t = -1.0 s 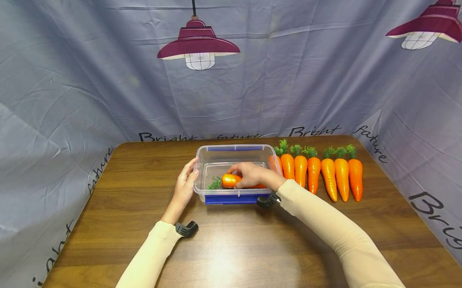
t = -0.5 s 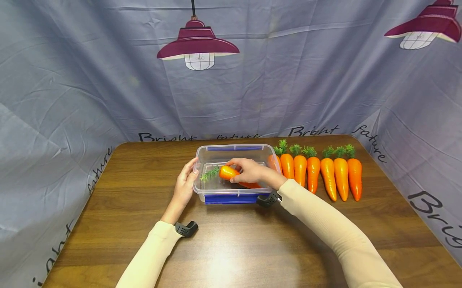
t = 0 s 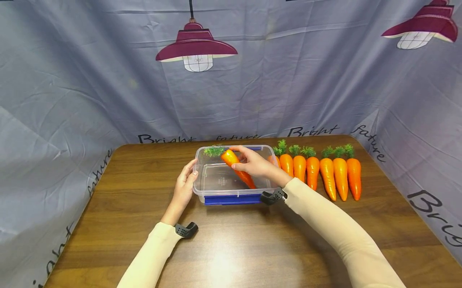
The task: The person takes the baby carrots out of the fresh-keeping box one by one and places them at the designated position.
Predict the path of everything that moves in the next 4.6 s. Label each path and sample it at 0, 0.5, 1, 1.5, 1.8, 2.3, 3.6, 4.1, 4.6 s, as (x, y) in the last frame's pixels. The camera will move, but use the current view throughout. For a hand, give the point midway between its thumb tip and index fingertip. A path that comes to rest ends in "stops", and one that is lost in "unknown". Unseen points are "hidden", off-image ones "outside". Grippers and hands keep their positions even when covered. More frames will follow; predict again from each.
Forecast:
orange toy carrot with green leaves: (238, 166) (244, 160) (267, 159) (303, 175) (311, 186) (320, 204) (331, 216) (328, 215) (327, 215)
right hand: (234, 157) (245, 146) (270, 143) (305, 158) (313, 170) (321, 189) (332, 202) (334, 203) unknown

